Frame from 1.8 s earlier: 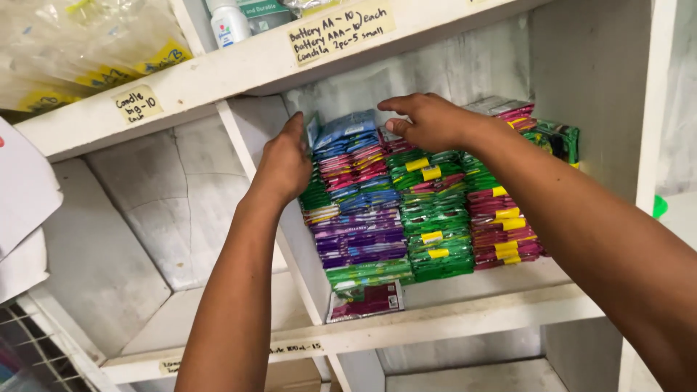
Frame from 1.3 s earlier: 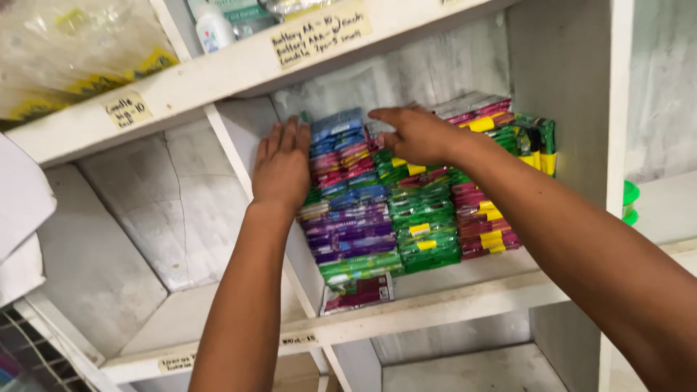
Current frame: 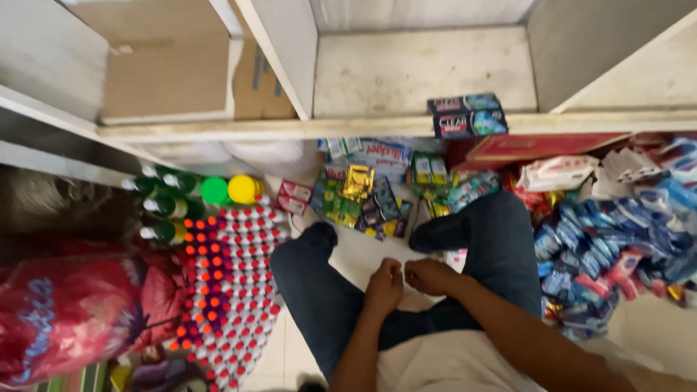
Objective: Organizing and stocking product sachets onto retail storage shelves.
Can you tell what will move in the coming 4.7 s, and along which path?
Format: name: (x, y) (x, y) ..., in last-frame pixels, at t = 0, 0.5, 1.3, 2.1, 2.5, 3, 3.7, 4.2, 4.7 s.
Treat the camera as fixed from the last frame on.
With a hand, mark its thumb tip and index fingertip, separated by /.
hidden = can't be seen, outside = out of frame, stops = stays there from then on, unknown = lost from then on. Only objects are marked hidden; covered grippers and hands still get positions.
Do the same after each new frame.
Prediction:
green and yellow shampoo sachet strip: (429, 169) (429, 169) (429, 169) (429, 169) (422, 148) (411, 141) (390, 214) (373, 255) (351, 314)
left hand: (397, 273)/(397, 267) (403, 271)/(403, 267) (400, 266)/(402, 264) (400, 263)/(397, 255) (397, 262)/(394, 250) (396, 254)/(390, 242) (359, 252)/(359, 246) (363, 300)/(363, 274) (332, 368)/(338, 351)
right hand: (412, 279)/(410, 276) (415, 278)/(414, 277) (408, 259)/(407, 260) (413, 174)/(407, 157) (413, 166)/(410, 149) (407, 160)/(412, 159) (378, 283)/(374, 273) (413, 256)/(407, 237) (387, 271)/(376, 250)

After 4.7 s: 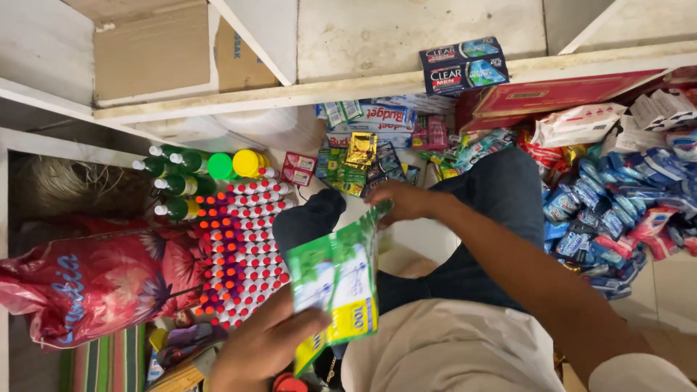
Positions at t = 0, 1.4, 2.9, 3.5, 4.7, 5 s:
green and yellow shampoo sachet strip: (343, 272) (430, 260) (432, 261) (441, 256) (430, 247) (433, 250)
left hand: (315, 325)/(324, 308) (337, 278)/(346, 262) (343, 262)/(355, 253) (356, 258)/(369, 244) (332, 251)/(348, 242) (340, 247)/(357, 240)
right hand: (383, 228)/(371, 207) (478, 220)/(474, 199) (429, 245)/(427, 243) (410, 241)/(408, 239) (448, 220)/(448, 220) (450, 231)/(442, 228)

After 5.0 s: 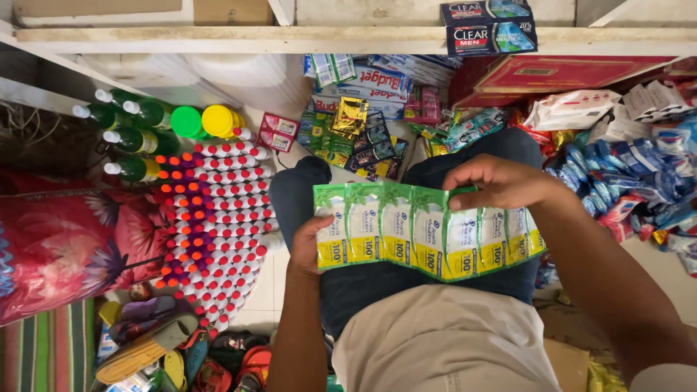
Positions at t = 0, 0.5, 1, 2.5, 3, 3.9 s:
green and yellow shampoo sachet strip: (428, 231) (432, 228) (443, 216) (450, 219) (432, 231) (421, 226)
left hand: (326, 222)/(343, 217) (350, 208)/(367, 205) (355, 198)/(373, 191) (367, 218)/(365, 200) (372, 201)/(379, 194) (378, 228)/(379, 205)
right hand: (457, 211)/(449, 208) (411, 198)/(407, 196) (355, 186)/(357, 172) (485, 196)/(479, 197) (410, 196)/(406, 197) (440, 191)/(432, 168)

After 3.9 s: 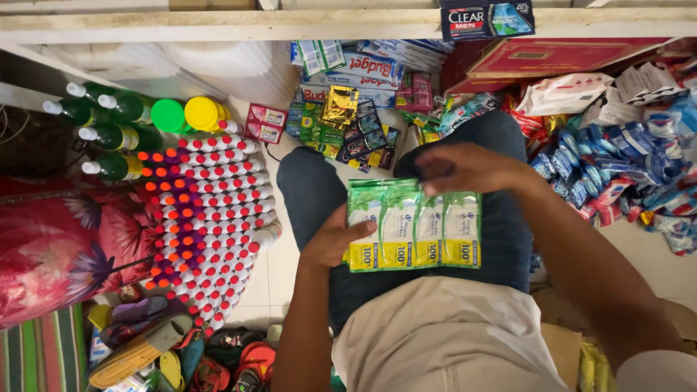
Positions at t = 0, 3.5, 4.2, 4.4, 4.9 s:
green and yellow shampoo sachet strip: (415, 226) (458, 69) hidden hidden hidden
left hand: (372, 230)/(372, 207) (445, 13)/outside unknown
right hand: (432, 191)/(423, 167) (507, 87)/(506, 35) unknown

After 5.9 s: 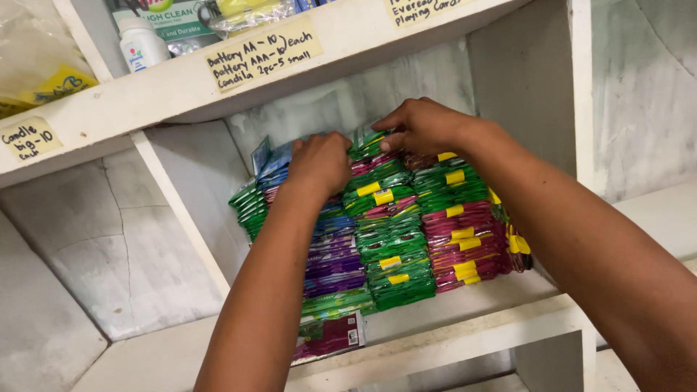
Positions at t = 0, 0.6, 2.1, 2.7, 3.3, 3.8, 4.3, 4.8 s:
left hand: (346, 160)/(348, 156) (312, 165)/(325, 142) outside outside outside outside outside outside
right hand: (387, 147)/(374, 136) (393, 137)/(373, 120) outside outside outside outside outside outside

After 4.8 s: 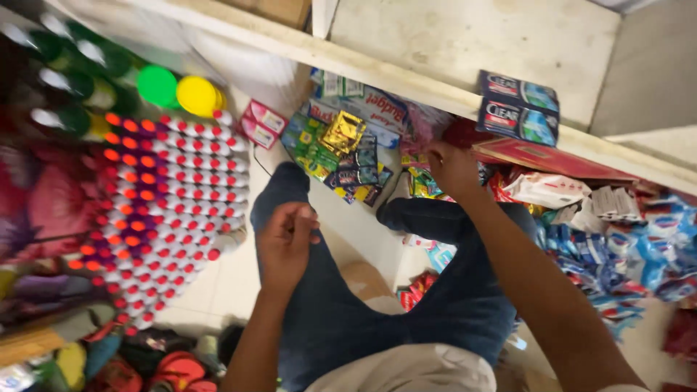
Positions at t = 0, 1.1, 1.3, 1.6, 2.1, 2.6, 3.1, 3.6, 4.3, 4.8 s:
pink Palmolive sachet strip: (423, 133) (428, 327) (448, 335) (471, 336) (447, 329) (438, 325) (435, 320) (443, 326) (487, 351) (495, 340)
left hand: (305, 212)/(309, 209) outside (245, 378)/(253, 348) (308, 298)/(317, 288) (332, 298)/(340, 287) (324, 295)/(329, 284) (325, 291)/(332, 281) (333, 291)/(339, 277) (397, 296)/(405, 286) (391, 274)/(424, 281)
right hand: (434, 158)/(430, 151) (463, 269)/(461, 252) (565, 287)/(572, 265) (567, 298)/(564, 282) (536, 281)/(546, 269) (491, 290)/(487, 288) (470, 288)/(462, 278) (485, 300)/(481, 300) (487, 328)/(480, 329) (426, 290)/(427, 287)

